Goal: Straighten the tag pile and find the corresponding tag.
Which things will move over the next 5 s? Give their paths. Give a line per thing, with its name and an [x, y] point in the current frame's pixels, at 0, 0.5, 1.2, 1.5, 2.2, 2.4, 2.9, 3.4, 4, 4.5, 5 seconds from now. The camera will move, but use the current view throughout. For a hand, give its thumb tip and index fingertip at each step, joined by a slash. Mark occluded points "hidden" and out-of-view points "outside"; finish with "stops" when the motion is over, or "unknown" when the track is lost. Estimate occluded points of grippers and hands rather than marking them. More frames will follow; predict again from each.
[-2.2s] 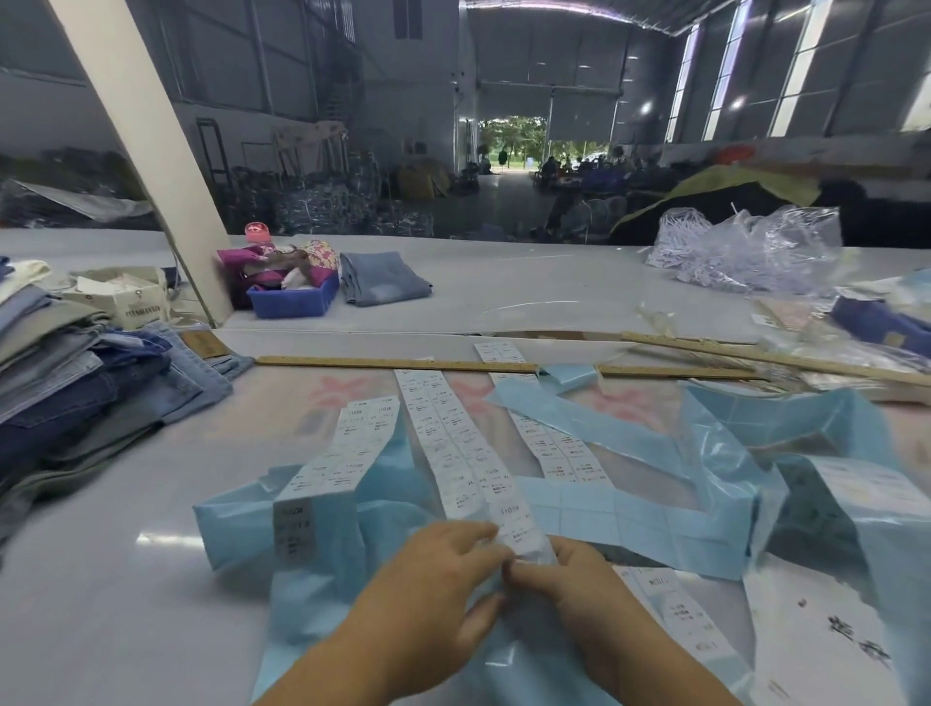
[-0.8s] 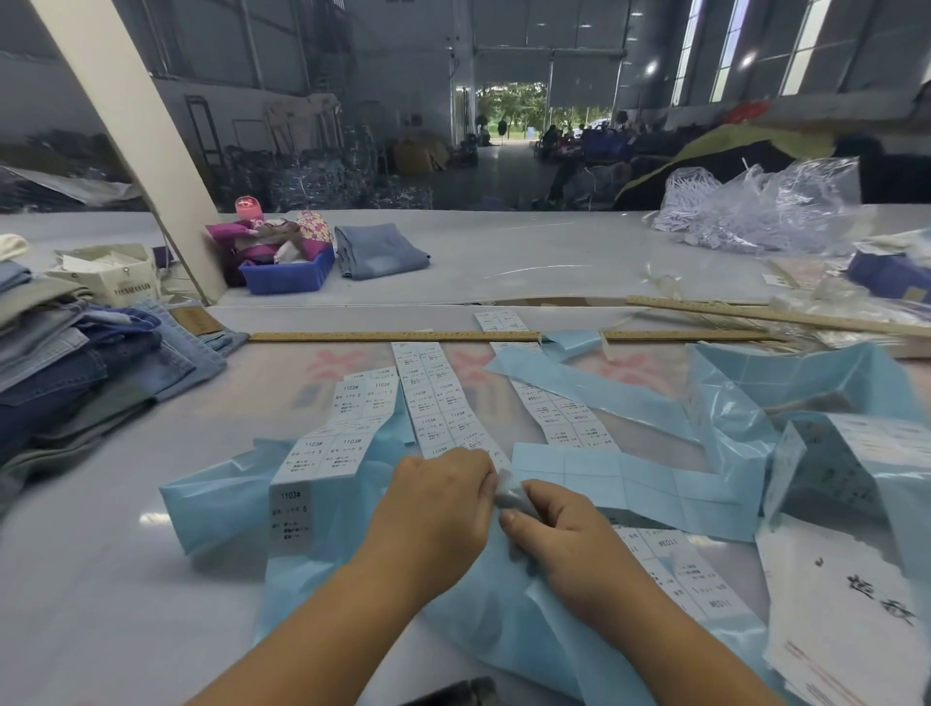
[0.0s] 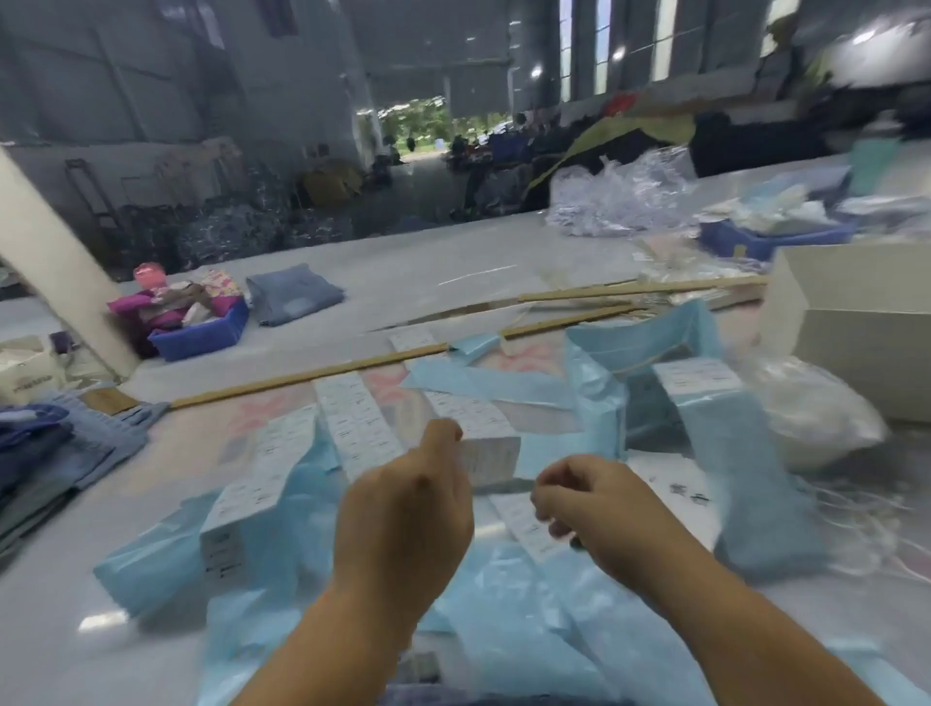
small white sticker label: [489, 460] [707, 473] [684, 511] [687, 515] [679, 516] [679, 518] [681, 520] [679, 525] hidden hidden hidden
white hang tag with black characters: [681, 502] [681, 502] [681, 502] [681, 502] [681, 502] [681, 502] [681, 502] [675, 524] [679, 506] stops
white tag string: hidden [781, 624] [781, 624] [781, 624] [781, 624] [781, 624] [781, 624] [798, 619] [829, 610] [796, 604] [773, 647]
left hand: [449, 466]/[452, 461] [656, 463]/[675, 457] [687, 558]/[678, 481] [701, 580]/[674, 491] [684, 598]/[682, 549] [682, 590]/[674, 552] [705, 567]/[682, 571] [714, 562]/[657, 534] [699, 544]/[681, 533] [667, 547]/[671, 538] [649, 534]/[653, 533]
right hand: [531, 496]/[534, 494] [871, 581]/[869, 576] [785, 605]/[782, 594] [781, 609]/[776, 601] [834, 606]/[819, 594] [876, 602]/[832, 579] [818, 597]/[801, 598] [785, 606]/[765, 593] [873, 485]/[864, 493] [766, 517]/[773, 540] [697, 534]/[709, 575]

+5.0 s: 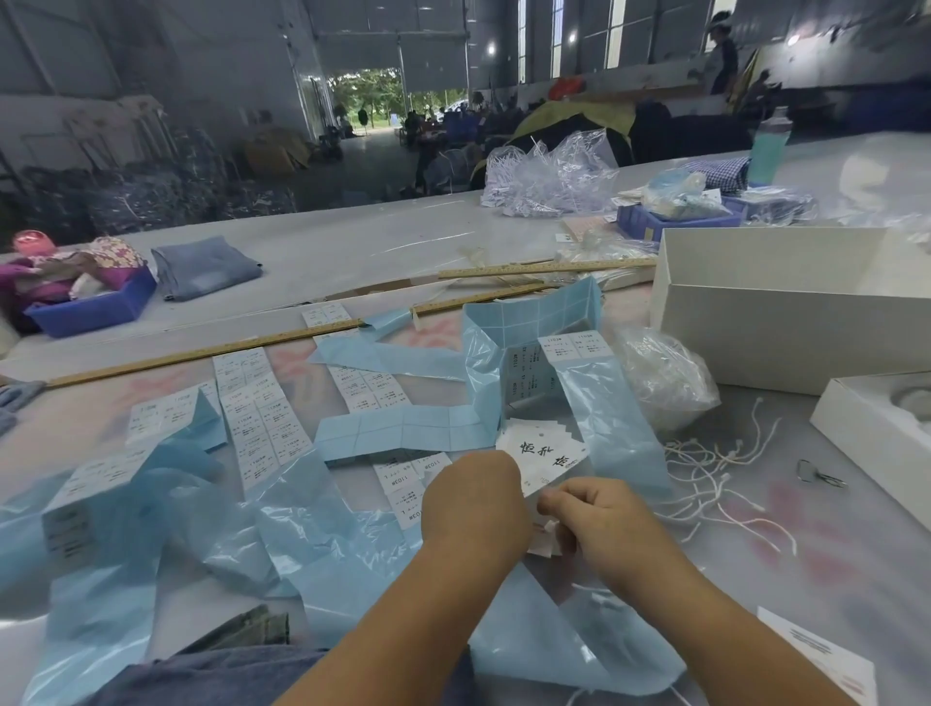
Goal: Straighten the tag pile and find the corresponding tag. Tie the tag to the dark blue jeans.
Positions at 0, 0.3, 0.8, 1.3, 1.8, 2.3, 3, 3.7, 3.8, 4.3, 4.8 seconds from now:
white hang tag with black characters: [531, 469] [526, 470] [535, 521] [528, 483] outside hidden hidden outside outside outside hidden
white tag string: [589, 587] [579, 586] [591, 572] [602, 558] outside outside outside outside outside outside outside
left hand: [501, 493]/[507, 492] [500, 496]/[499, 493] [575, 535]/[522, 538] [440, 547]/[407, 576] outside outside outside outside outside outside outside
right hand: [539, 490]/[545, 526] [518, 488]/[527, 517] [545, 468]/[544, 520] [554, 460]/[571, 495] [216, 698]/outside outside outside outside outside outside outside

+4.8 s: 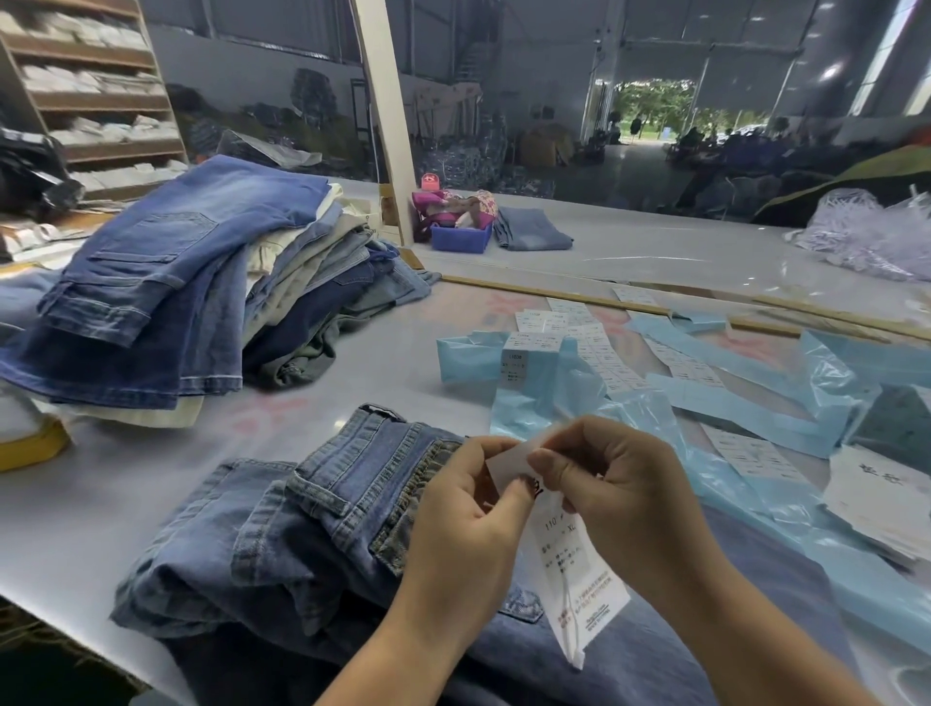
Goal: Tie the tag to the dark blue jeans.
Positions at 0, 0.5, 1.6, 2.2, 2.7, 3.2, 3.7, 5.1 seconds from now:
small white sticker label: [561, 547] [551, 557] [506, 568] hidden hidden hidden hidden hidden
white hang tag with black characters: [567, 556] [555, 568] [515, 576] [518, 590] [489, 587] [484, 610] [520, 557] [480, 579]
white tag string: [567, 604] [556, 604] [477, 516] [453, 492] [391, 469] [345, 507] hidden [393, 471]
dark blue jeans with camouflage trim: [647, 619] [647, 619] [647, 619] [647, 619] [647, 619] [574, 531] [568, 532] [614, 522]
left hand: [529, 481]/[538, 461] [524, 471]/[537, 483] [457, 477]/[468, 503] [442, 451]/[433, 501] [387, 458]/[379, 476] [325, 496]/[336, 492] [354, 446]/[356, 448] [340, 414]/[355, 420]
right hand: [530, 456]/[531, 466] [505, 487]/[510, 492] [450, 480]/[484, 491] [441, 465]/[443, 481] [380, 479]/[392, 491] [357, 499]/[378, 523] [347, 468]/[361, 499] [439, 472]/[399, 440]

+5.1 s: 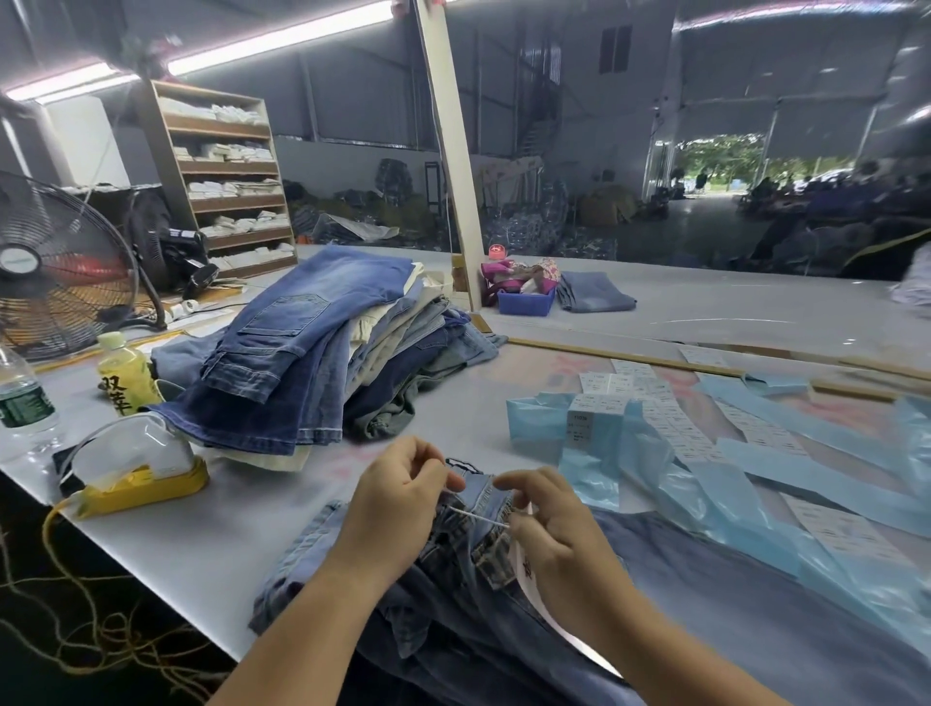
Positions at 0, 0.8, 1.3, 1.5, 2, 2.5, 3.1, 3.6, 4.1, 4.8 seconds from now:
small white sticker label: hidden [535, 640] [517, 638] [525, 648] [519, 635] [519, 645] [520, 647] [519, 649] [517, 654] [488, 682]
white hang tag with black characters: [553, 619] [535, 640] [520, 638] [527, 645] [523, 635] [523, 644] [523, 646] [523, 649] [519, 652] [486, 666]
white tag string: [477, 517] hidden hidden hidden [512, 541] [495, 538] [495, 521] [486, 527] [476, 547] [459, 551]
left hand: [435, 466]/[447, 472] [507, 507]/[509, 523] [501, 561]/[501, 552] [515, 564]/[525, 559] [512, 525]/[518, 528] [494, 524]/[501, 531] [489, 522]/[500, 532] [488, 527]/[494, 536] [488, 544]/[484, 533] [452, 512]/[442, 499]
right hand: [516, 520]/[482, 490] [519, 545]/[495, 555] [528, 540]/[516, 552] [536, 550]/[536, 557] [522, 555]/[514, 541] [499, 542]/[511, 527] [495, 535]/[510, 522] [492, 539]/[505, 527] [487, 549]/[504, 538] [465, 609]/[503, 540]

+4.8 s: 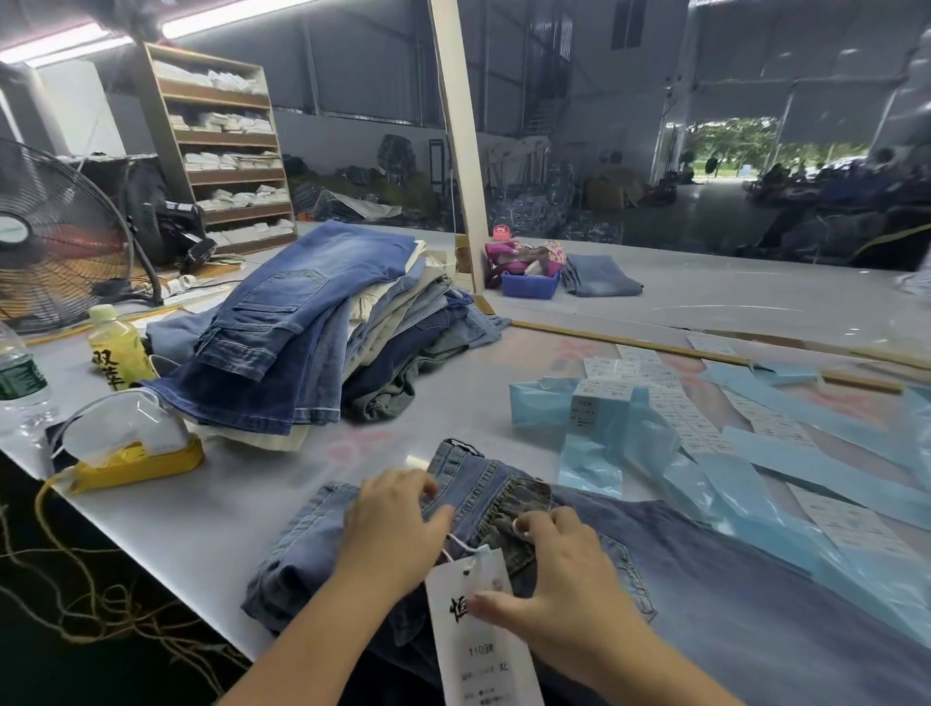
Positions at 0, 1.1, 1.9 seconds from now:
white hang tag with black characters: [484, 655] [615, 640] [556, 615]
dark blue jeans with camouflage trim: [684, 590] [693, 659] [708, 599]
left hand: [451, 497]/[442, 483] [531, 507]/[517, 438] [409, 532]/[406, 502]
right hand: [464, 597]/[504, 527] [492, 563]/[503, 466] [499, 531]/[491, 481]

